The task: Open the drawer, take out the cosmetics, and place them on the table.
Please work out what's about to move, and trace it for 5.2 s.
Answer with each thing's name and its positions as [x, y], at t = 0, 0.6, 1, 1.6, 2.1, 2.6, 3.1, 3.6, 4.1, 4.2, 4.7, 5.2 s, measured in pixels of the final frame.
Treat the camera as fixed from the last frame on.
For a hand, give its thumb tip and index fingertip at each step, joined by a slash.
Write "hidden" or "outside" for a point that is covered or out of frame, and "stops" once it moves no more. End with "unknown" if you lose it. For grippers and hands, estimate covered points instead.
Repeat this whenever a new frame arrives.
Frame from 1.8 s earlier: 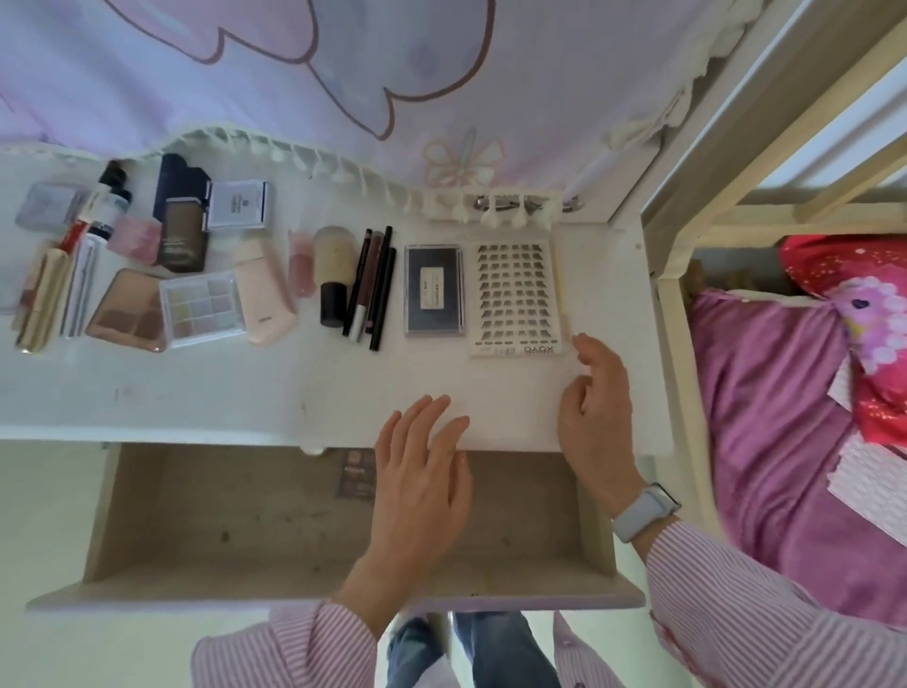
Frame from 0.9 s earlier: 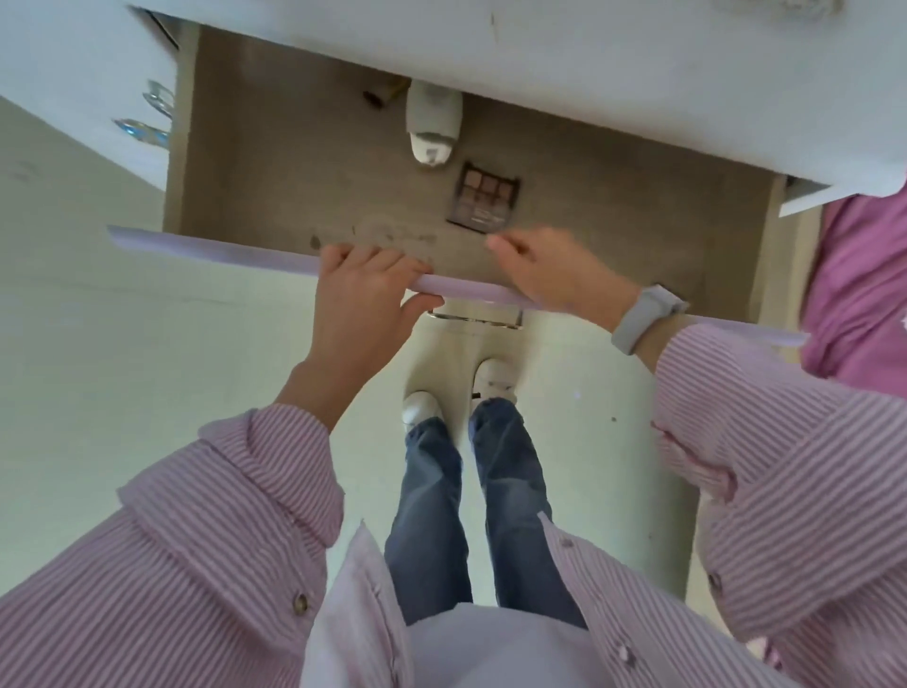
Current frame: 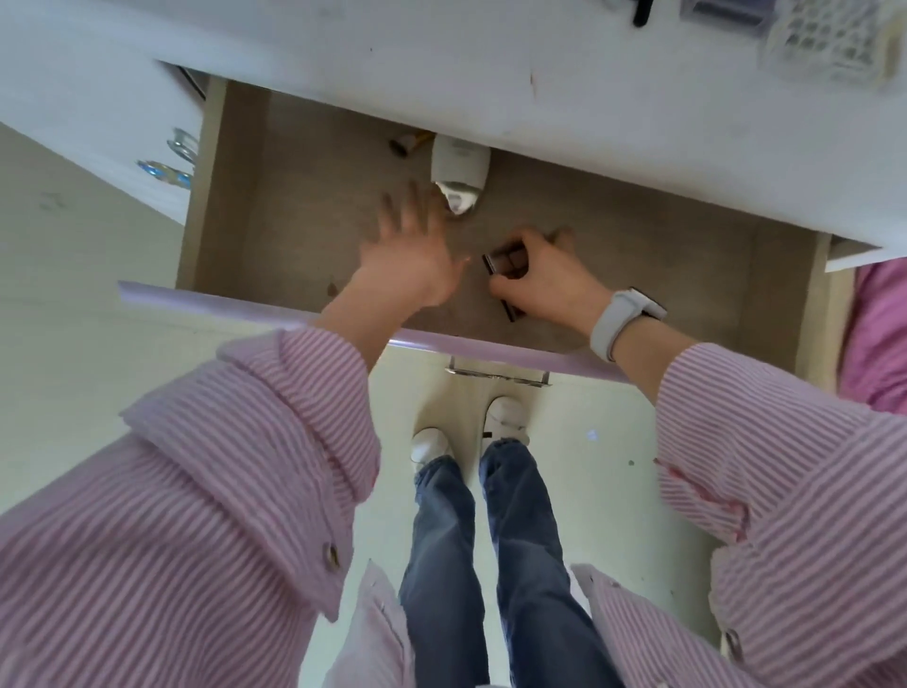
dark nine-pan eyeshadow palette: [510, 274] [529, 301] [522, 300] [531, 297] [560, 287] [576, 292] [579, 289] [614, 194] outside outside outside outside
white oval bottle with silver cap: [459, 173] [482, 235] [474, 240] [481, 252] [489, 262] [492, 269] [399, 271] [353, 238] hidden hidden hidden hidden
yellow makeup brush with dark tip: [412, 142] [412, 142] [412, 142] [483, 197] [483, 234] [502, 256] [488, 273] [485, 243] outside outside outside outside
left hand: [469, 251]/[432, 182] [472, 227]/[440, 173] [445, 204]/[413, 161] [477, 280]/[455, 213] [487, 293]/[474, 221] [486, 292]/[492, 238] [446, 318]/[451, 290] [461, 294]/[452, 255] outside outside outside outside
right hand: [490, 279]/[504, 246] [510, 297]/[526, 269] [505, 299]/[515, 274] [518, 306]/[525, 266] [546, 297]/[554, 255] [564, 304]/[563, 257] [568, 304]/[561, 255] [594, 229]/[558, 134] outside outside outside outside

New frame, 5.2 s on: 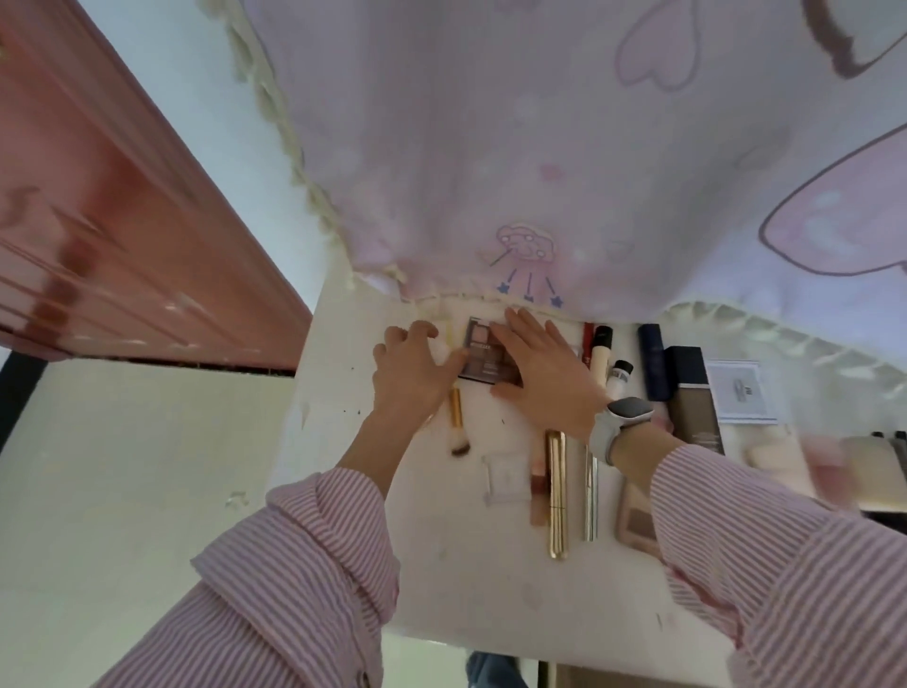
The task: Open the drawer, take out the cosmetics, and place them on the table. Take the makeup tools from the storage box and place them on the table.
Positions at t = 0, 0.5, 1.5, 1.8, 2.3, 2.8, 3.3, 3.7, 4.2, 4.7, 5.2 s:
wooden drawer with lilac front: [624, 678] [624, 678] [624, 678] outside outside outside outside outside outside outside outside
left hand: [463, 347]/[433, 326] [437, 368]/[394, 327] outside outside outside outside outside outside outside/[782, 658] [752, 681]/[776, 668] outside
right hand: [490, 378]/[490, 314] [500, 440]/[496, 407] outside outside outside outside outside outside outside outside outside

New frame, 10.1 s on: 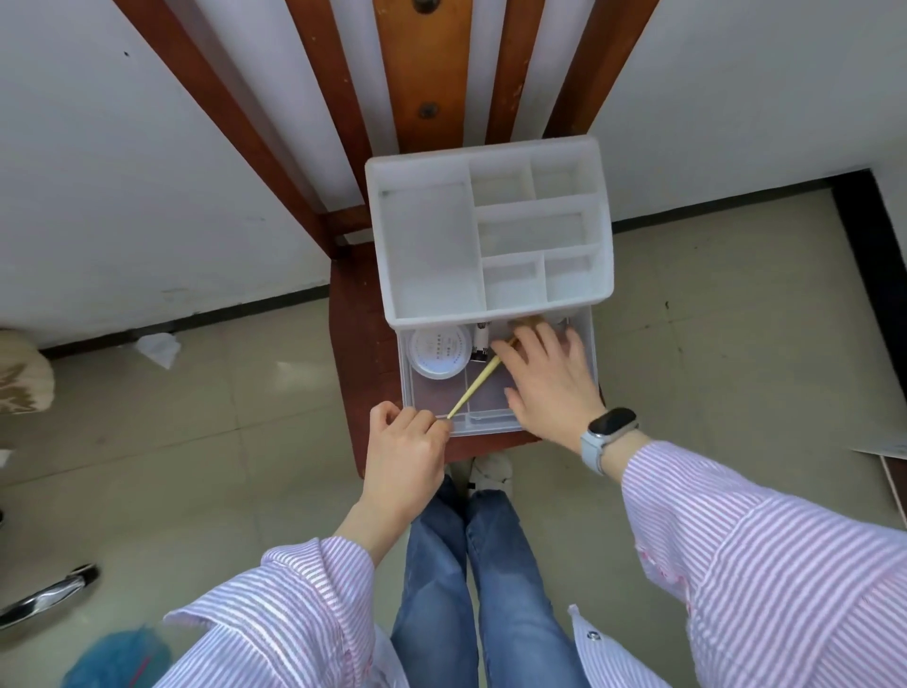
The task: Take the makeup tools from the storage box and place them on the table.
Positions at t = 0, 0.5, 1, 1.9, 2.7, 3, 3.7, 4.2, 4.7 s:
yellow makeup brush with pale tip: [483, 376] [489, 385] [505, 385] [557, 420] [514, 478] [518, 482] [516, 481] [518, 478] [521, 475]
pink rounded compact: [546, 340] [541, 366] [536, 392] [581, 444] [550, 478] stops
round clear powder jar: [439, 350] [439, 350] [439, 350] [439, 350] [446, 345] [453, 359] [458, 370] [462, 378] [449, 377]
small white-labeled vial with black cap: [480, 342] [480, 342] [480, 342] [480, 342] [480, 342] [480, 342] [512, 361] hidden hidden
left hand: [425, 439]/[437, 435] [434, 439]/[442, 440] [435, 440]/[441, 439] [436, 430]/[440, 438] [478, 391]/[480, 337] [475, 400]/[474, 362] [495, 380]/[486, 370] [421, 366]/[445, 355] [494, 383]/[499, 354]
right hand: [520, 393]/[506, 344] [530, 402]/[521, 379] [535, 385]/[540, 377] [551, 450]/[584, 433] [535, 484]/[556, 464] [538, 483]/[554, 463] [540, 490]/[552, 456] [539, 483]/[552, 459] [538, 481]/[549, 459]

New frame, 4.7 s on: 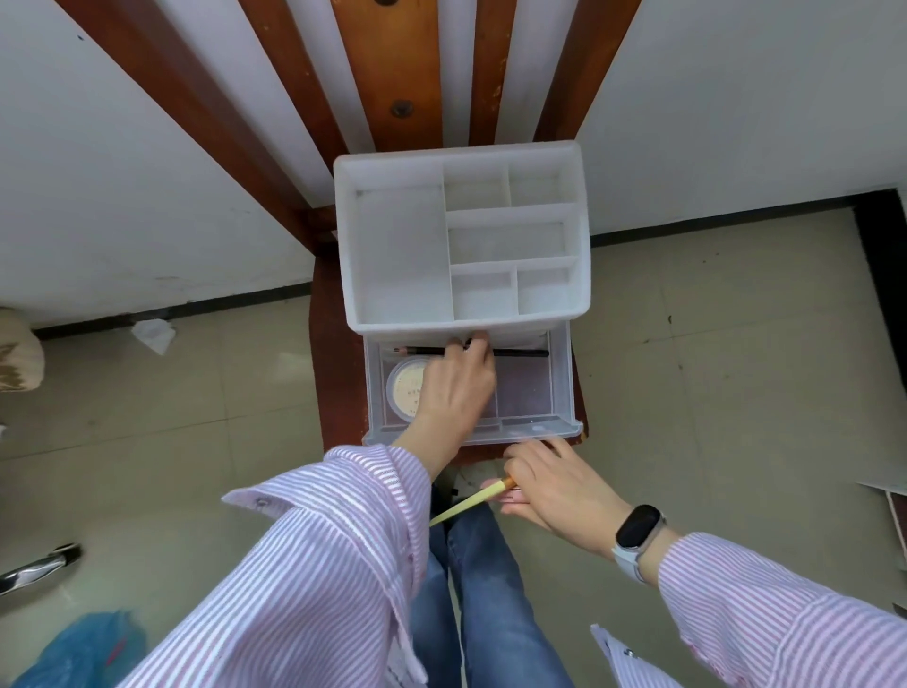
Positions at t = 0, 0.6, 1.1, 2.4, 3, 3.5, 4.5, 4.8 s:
clear plastic organizer drawer: [475, 384] [478, 381] [474, 385] [470, 345] [443, 390] hidden hidden hidden
yellow makeup brush with pale tip: [485, 494] [481, 496] [479, 493] [440, 417] [364, 421] hidden hidden hidden
pink rounded compact: [513, 496] [516, 495] [512, 492] [471, 420] [387, 502] hidden hidden hidden
round clear powder jar: [412, 389] [412, 389] [429, 397] [331, 386] [203, 564] outside hidden hidden
black makeup pencil: [475, 350] [509, 421] [451, 349] [340, 395] [66, 644] hidden hidden hidden
left hand: [465, 395]/[472, 365] [490, 389]/[505, 374] [434, 367]/[430, 362] [335, 405]/[306, 373] [144, 590]/[151, 624] unknown
right hand: [499, 502]/[516, 478] [502, 496]/[524, 474] [501, 504]/[518, 476] [465, 434]/[485, 407] [368, 497]/[399, 482] unknown

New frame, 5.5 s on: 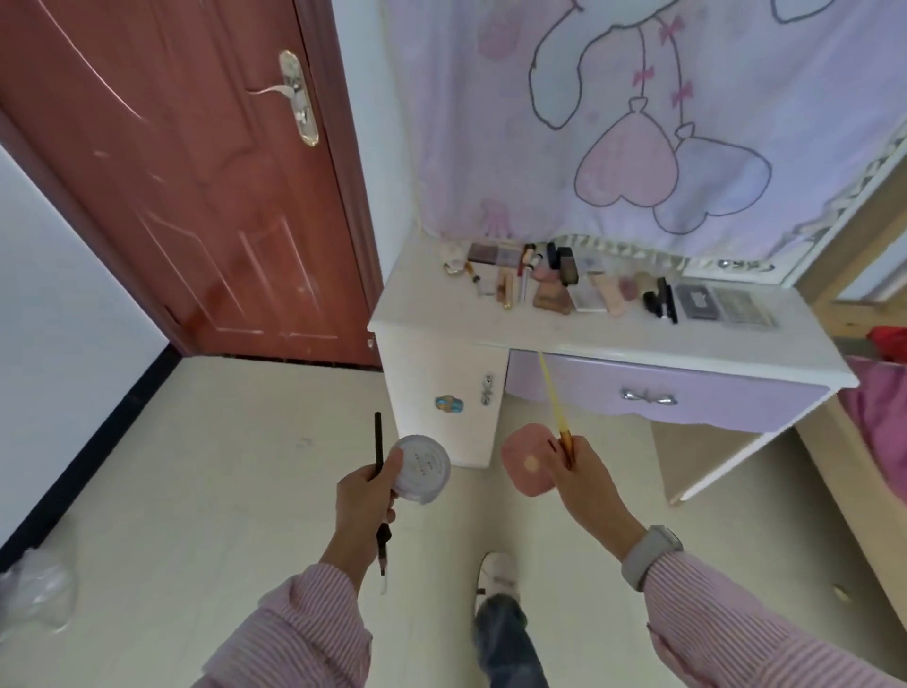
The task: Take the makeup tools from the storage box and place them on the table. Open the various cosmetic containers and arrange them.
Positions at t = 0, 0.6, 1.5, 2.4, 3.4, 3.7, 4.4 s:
yellow makeup brush with pale tip: [558, 414] [448, 274] [434, 284] [442, 285] stops
pink rounded compact: [531, 460] [459, 288] [450, 284] stops
round clear powder jar: [418, 468] [402, 303] [432, 258] [429, 246] stops
small white-labeled vial with black cap: [384, 535] [376, 319] hidden [434, 227] [435, 238] [436, 218] [457, 276]
black makeup pencil: [380, 468] [387, 265] [444, 221] [447, 214] stops
left hand: [400, 451]/[396, 485] [389, 285]/[389, 298] [441, 233]/[445, 237] [417, 244]/[420, 238] [418, 270]/[399, 267] [414, 249]/[402, 251] [445, 278]/[452, 287]
right hand: [541, 445]/[559, 462] [457, 282]/[464, 279] [451, 293]/[453, 293] [456, 290]/[463, 281] [443, 236]/[447, 235] [443, 221]/[444, 223] [457, 270]/[455, 274]

